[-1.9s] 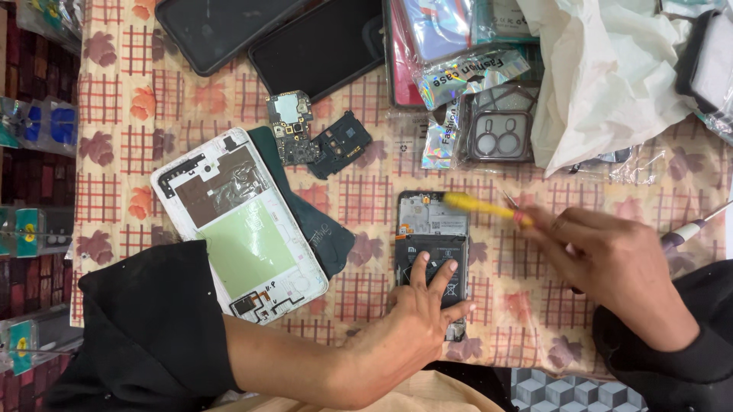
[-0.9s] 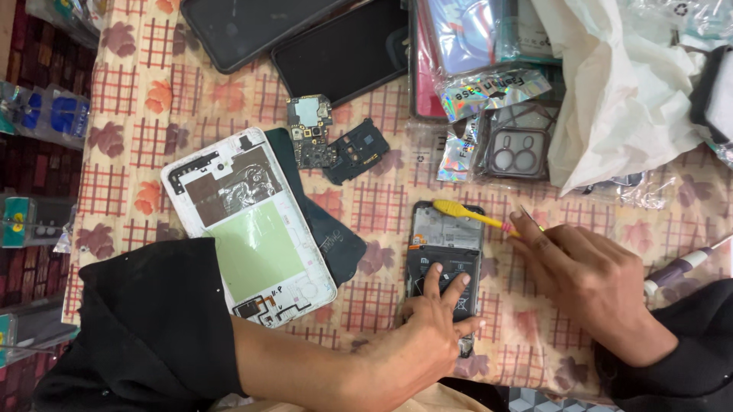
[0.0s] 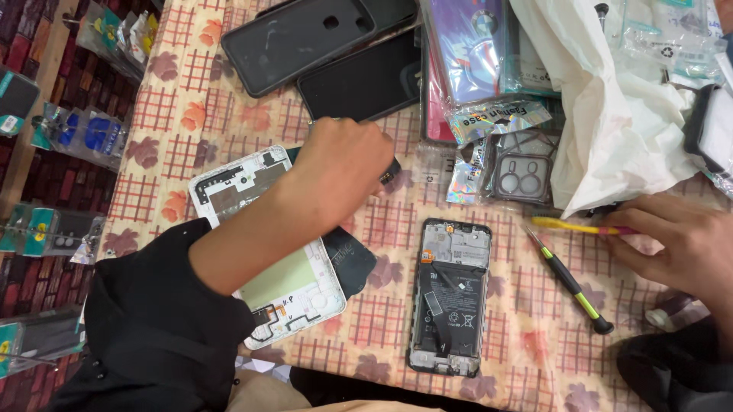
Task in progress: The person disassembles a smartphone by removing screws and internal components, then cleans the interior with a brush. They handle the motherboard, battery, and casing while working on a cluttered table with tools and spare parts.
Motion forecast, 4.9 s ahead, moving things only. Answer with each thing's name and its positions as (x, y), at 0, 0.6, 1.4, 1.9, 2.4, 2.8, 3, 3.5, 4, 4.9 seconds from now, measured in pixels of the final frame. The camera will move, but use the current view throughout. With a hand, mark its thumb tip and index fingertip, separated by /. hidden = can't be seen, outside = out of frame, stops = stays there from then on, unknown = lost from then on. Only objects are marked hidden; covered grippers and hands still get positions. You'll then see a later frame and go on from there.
yellow and pink toothbrush: (621, 231) (633, 227) (643, 222) stops
phone motherboard: (329, 153) (324, 160) (460, 241) (460, 244) (460, 244) (458, 246) (458, 246) (458, 243) (460, 244) (464, 246)
left hand: (377, 191)/(365, 168) (327, 135)/(341, 130) (459, 229)/(465, 225) (463, 232)/(462, 228) (453, 234)/(453, 230) (427, 240)/(454, 216) (437, 250)/(464, 218) (431, 255)/(460, 220) (425, 257)/(431, 245) (415, 249)/(431, 244)
right hand: (612, 235)/(609, 224) (621, 236)/(622, 214) (629, 227)/(637, 204) (626, 225)/(637, 207) (627, 225)/(638, 204) (632, 230)/(640, 204) (640, 231)/(648, 206) stops

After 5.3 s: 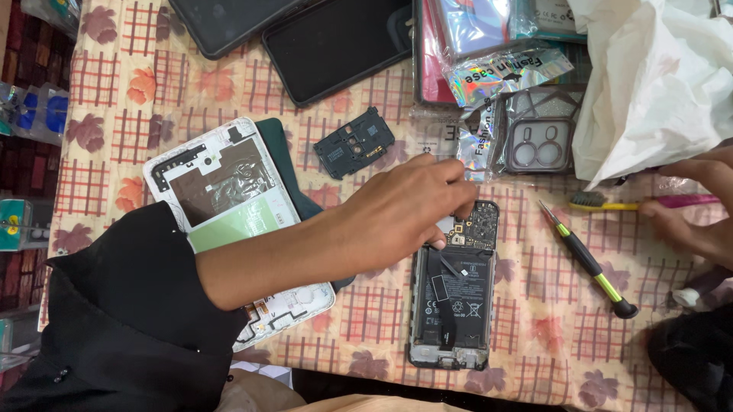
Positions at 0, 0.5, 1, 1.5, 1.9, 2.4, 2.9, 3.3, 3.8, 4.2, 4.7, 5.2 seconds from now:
left hand: (440, 242)/(458, 215) (432, 234)/(452, 214) (437, 240)/(471, 193) (437, 239)/(466, 199) (437, 239)/(466, 200) (437, 239)/(465, 201) (432, 242)/(462, 202) (431, 251)/(462, 202) (429, 249)/(459, 199) (433, 250)/(461, 196) (428, 248)/(463, 198) (427, 250)/(460, 198)
right hand: (650, 208)/(673, 168) (504, 286)/(496, 268) (473, 264)/(469, 253) (491, 254)/(479, 240) (500, 251)/(484, 240) (499, 252)/(479, 233) (501, 248)/(481, 239) (488, 252)/(478, 239) (482, 241)/(476, 230) (499, 228)/(479, 223) (503, 236)/(485, 227) (506, 236)/(483, 226)

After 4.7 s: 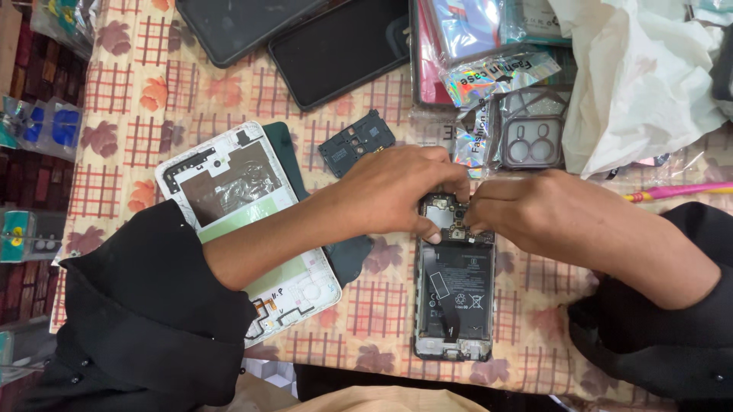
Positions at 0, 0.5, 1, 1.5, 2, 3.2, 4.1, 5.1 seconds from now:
black motherboard cover plate: (356, 144) (356, 144) (356, 144) (356, 144) (356, 144) (356, 144) (356, 144) (373, 140)
black and green precision screwdriver: (533, 198) (533, 198) (533, 198) (533, 198) (533, 198) (533, 198) (533, 198) (550, 214)
left hand: (429, 242)/(459, 193) (427, 244)/(457, 193) (429, 241)/(455, 194) (418, 250)/(460, 202) (424, 239)/(459, 198) (433, 232)/(457, 197) (434, 233)/(457, 199) (337, 153)/(348, 124)
right hand: (499, 227)/(482, 220) (502, 228)/(479, 219) (498, 242)/(481, 237) (486, 244)/(471, 240) (479, 306)/(439, 258) (464, 311)/(440, 261) (461, 298)/(447, 261) (532, 221)/(530, 205)

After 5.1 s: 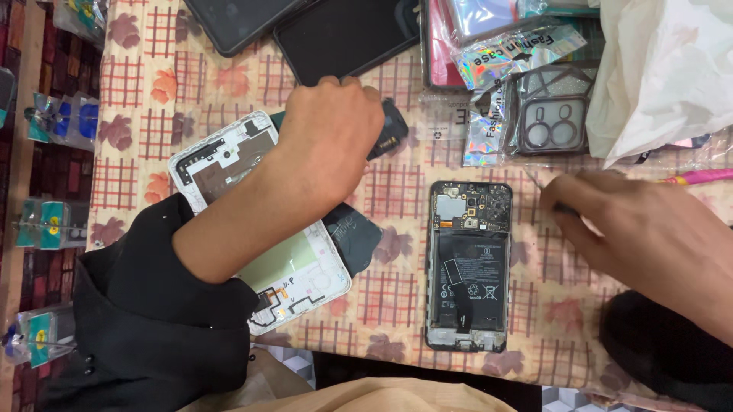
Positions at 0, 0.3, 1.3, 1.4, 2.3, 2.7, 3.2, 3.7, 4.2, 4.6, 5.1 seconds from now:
black motherboard cover plate: (380, 129) (448, 159) (474, 209) (474, 209) (474, 214) stops
black and green precision screwdriver: (565, 209) (589, 173) (613, 176) (597, 167) (556, 211) (554, 214) (520, 217) (526, 212) (525, 219) (528, 206) (522, 223)
left hand: (342, 144)/(353, 114) (411, 189)/(428, 136) (457, 215)/(464, 190) (458, 216)/(467, 186) (466, 238)/(485, 198) (465, 237)/(485, 199) (466, 234)/(483, 194) (468, 235)/(482, 195) (448, 238)/(472, 199) (455, 235)/(482, 198) (434, 223)/(472, 189)
right hand: (549, 215)/(548, 197) (604, 173)/(609, 154) (591, 183)/(606, 150) (574, 179)/(637, 130) (551, 209)/(625, 210) (545, 215)/(613, 212) (508, 232)/(572, 212) (501, 263)/(562, 214) (511, 245)/(537, 209) (514, 219)/(571, 199) (488, 232)/(537, 216)

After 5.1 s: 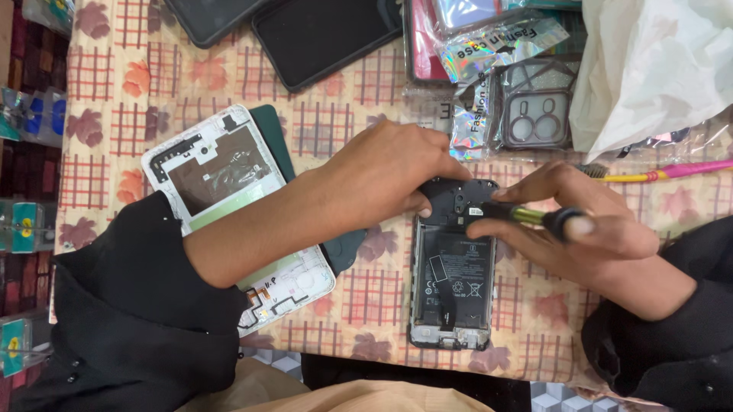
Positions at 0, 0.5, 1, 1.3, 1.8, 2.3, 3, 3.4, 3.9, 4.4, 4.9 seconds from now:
black and green precision screwdriver: (514, 213) (522, 185) (512, 198) (531, 182) (530, 214) (523, 228) (563, 198) (555, 203) (554, 219) (531, 198) (505, 207)
left hand: (425, 214)/(463, 179) (422, 212)/(467, 182) (430, 211)/(457, 178) (426, 221)/(442, 180) (427, 218)/(441, 183) (424, 228)/(440, 183) (426, 236)/(463, 174) stops
right hand: (480, 222)/(530, 205) (500, 210)/(531, 180) (509, 206)/(560, 181) (518, 203)/(581, 171) (508, 225)/(525, 195) (489, 243)/(509, 194) (528, 211)/(549, 177) (575, 205)/(535, 203) (650, 233)/(518, 208) (523, 207)/(586, 195) (502, 231)/(545, 209)

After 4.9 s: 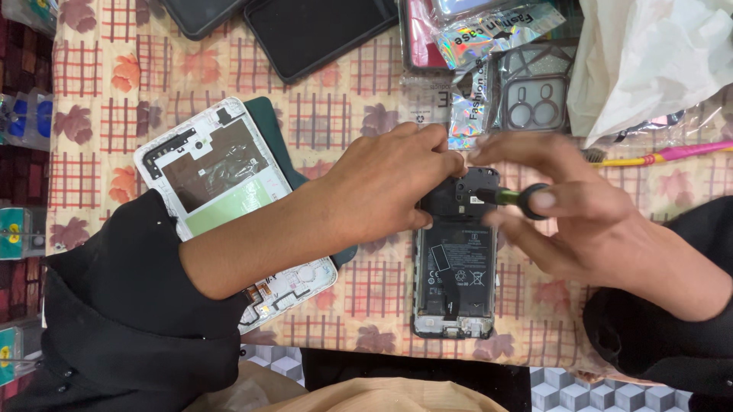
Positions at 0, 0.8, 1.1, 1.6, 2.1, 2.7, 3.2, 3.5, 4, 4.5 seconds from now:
black and green precision screwdriver: (504, 197) (530, 179) (536, 174) (548, 193) (517, 189) (541, 183) (533, 202) (527, 201) (537, 200) (523, 292)
left hand: (425, 226)/(457, 169) (434, 220)/(443, 163) (436, 217)/(438, 174) (430, 221)/(438, 167) (433, 221)/(437, 166) (437, 221)/(435, 165) (442, 224)/(442, 164) (444, 227)/(445, 168) (451, 227)/(454, 171) (453, 205)/(467, 159)
right hand: (501, 222)/(545, 197) (501, 207)/(588, 150) (509, 193)/(587, 163) (530, 201)/(651, 192) (515, 195)/(574, 173) (517, 207)/(544, 169) (512, 218)/(520, 183) (498, 235)/(591, 198) (517, 207)/(633, 195) outside/(617, 403)

